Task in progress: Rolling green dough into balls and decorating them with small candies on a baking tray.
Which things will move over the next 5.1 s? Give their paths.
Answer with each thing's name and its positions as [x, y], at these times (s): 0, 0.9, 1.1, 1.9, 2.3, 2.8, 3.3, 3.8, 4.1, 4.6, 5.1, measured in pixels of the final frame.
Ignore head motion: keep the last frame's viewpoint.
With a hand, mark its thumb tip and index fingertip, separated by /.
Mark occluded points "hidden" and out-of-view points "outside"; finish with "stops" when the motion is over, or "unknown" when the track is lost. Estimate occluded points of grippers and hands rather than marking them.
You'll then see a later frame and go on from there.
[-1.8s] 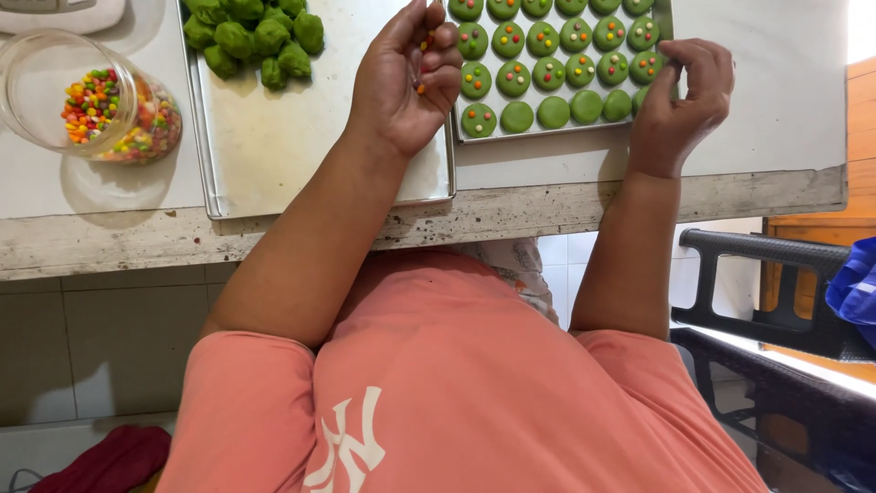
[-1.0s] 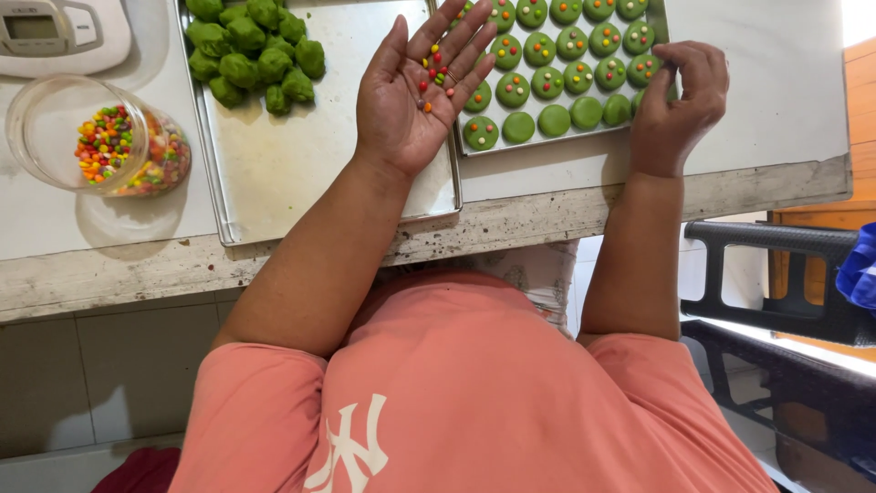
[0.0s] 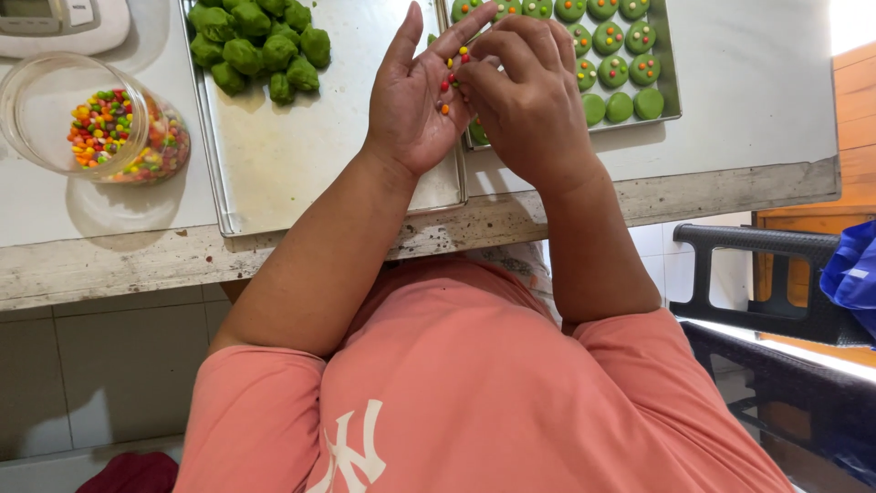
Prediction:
handful of small colorful candies: [452, 75] [443, 70] [444, 69] [459, 80] [462, 94] [462, 93] [450, 82] [449, 81] [449, 81] [458, 86] [458, 96]
left hand: [415, 10]/[497, 7] [405, 13]/[467, 3] [404, 12]/[469, 2] [426, 13]/[505, 14] [435, 14]/[515, 24] [437, 15]/[517, 28] [420, 22]/[484, 20] [419, 18]/[481, 18] [418, 18]/[481, 17] [427, 18]/[499, 17] [433, 16]/[510, 24]
right hand: [461, 64]/[466, 76] [535, 107]/[534, 109] [528, 109]/[533, 113] [510, 52]/[505, 48] [476, 58]/[486, 71] [483, 58]/[490, 64] [544, 114]/[551, 113] [539, 116]/[546, 118] [545, 110]/[554, 102] [542, 64]/[546, 65] [474, 63]/[482, 72]

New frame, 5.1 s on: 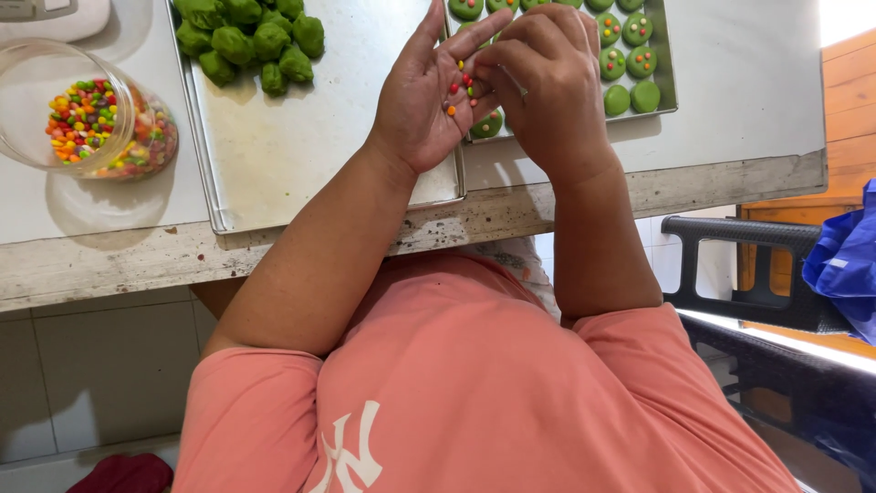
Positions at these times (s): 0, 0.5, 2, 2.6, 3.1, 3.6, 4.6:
handful of small colorful candies: [460, 88] [445, 75] [457, 79] [455, 83] [448, 77] [449, 77] [458, 82]
left hand: [436, 4]/[513, 14] [418, 9]/[479, 3] [423, 2]/outside [428, 1]/[508, 3] [417, 6]/[483, 2] [420, 6]/[483, 2] [425, 1]/[505, 0]
right hand: [478, 53]/[487, 63] [526, 104]/[531, 104] [495, 67]/[496, 63] [474, 62]/[473, 68] [572, 89]/[577, 85] [566, 99]/[571, 95] [474, 73]/[486, 76]

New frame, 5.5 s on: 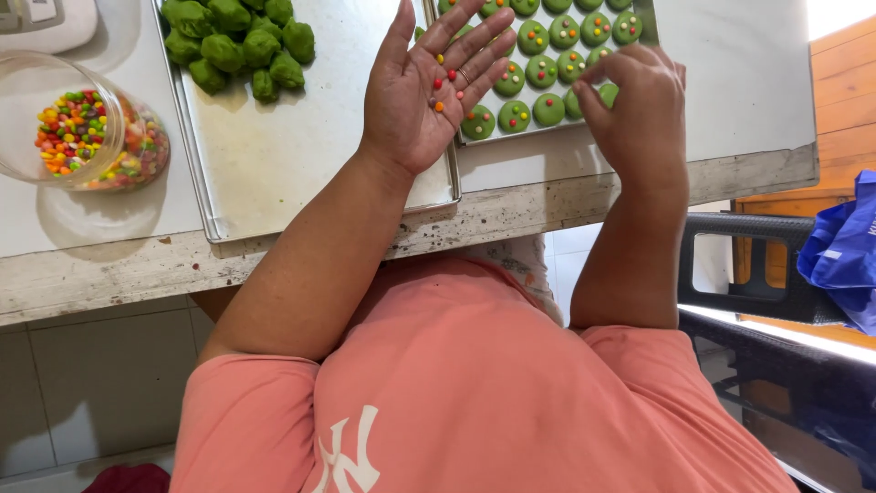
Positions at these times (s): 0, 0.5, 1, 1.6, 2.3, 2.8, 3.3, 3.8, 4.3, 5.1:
left hand: [407, 6]/[482, 1] [407, 8]/[474, 4] [410, 7]/[474, 6] [408, 6]/outside [412, 8]/[492, 0] [421, 9]/[499, 6] [411, 11]/[473, 9] [411, 10]/[475, 6] [409, 7]/[474, 5] [418, 7]/[499, 2]
right hand: [573, 84]/[584, 85] [573, 103]/[575, 107] [569, 106]/[578, 102] [481, 87]/[487, 86] [467, 105]/[473, 102] [480, 98]/[483, 97] [554, 107]/[563, 103] [550, 106]/[557, 107] [551, 92]/[560, 90] [466, 76]/[470, 76]

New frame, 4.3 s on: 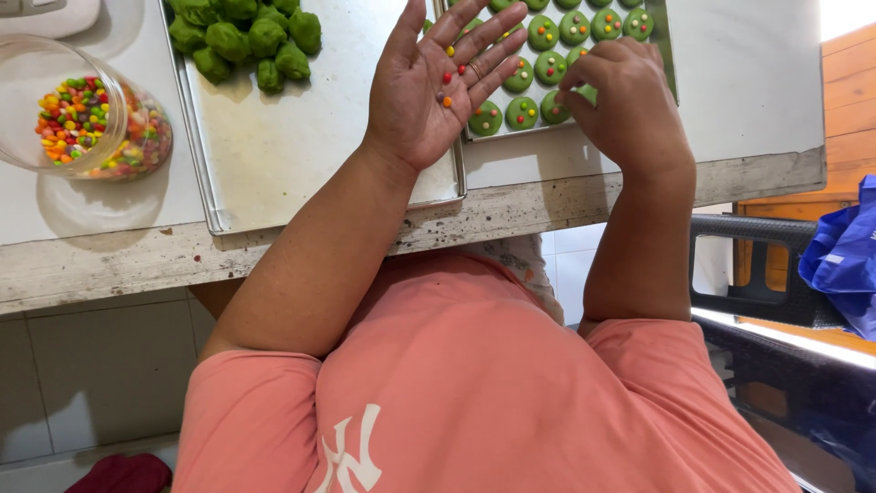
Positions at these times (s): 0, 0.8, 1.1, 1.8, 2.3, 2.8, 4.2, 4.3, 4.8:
left hand: [420, 3]/[486, 2] [429, 4]/[510, 1] [432, 3]/[512, 2] [426, 5]/[496, 2] [425, 6]/[494, 3] [426, 5]/[499, 2] [418, 3]/[485, 1] stops
right hand: [559, 93]/[569, 91] [476, 75]/[480, 75] [473, 79]/[480, 83] [598, 87]/[606, 84] [609, 89]/[605, 82] [527, 64]/[523, 58] [604, 94]/[608, 95] [602, 97]/[607, 94] [605, 92]/[613, 88]

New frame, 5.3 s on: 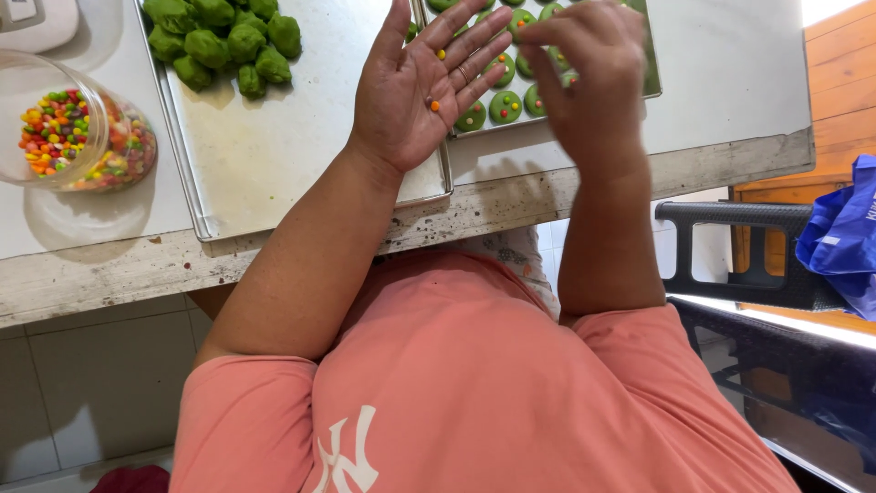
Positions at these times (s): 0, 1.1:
right hand: [523, 38]/[525, 36] [573, 89]/[584, 85]

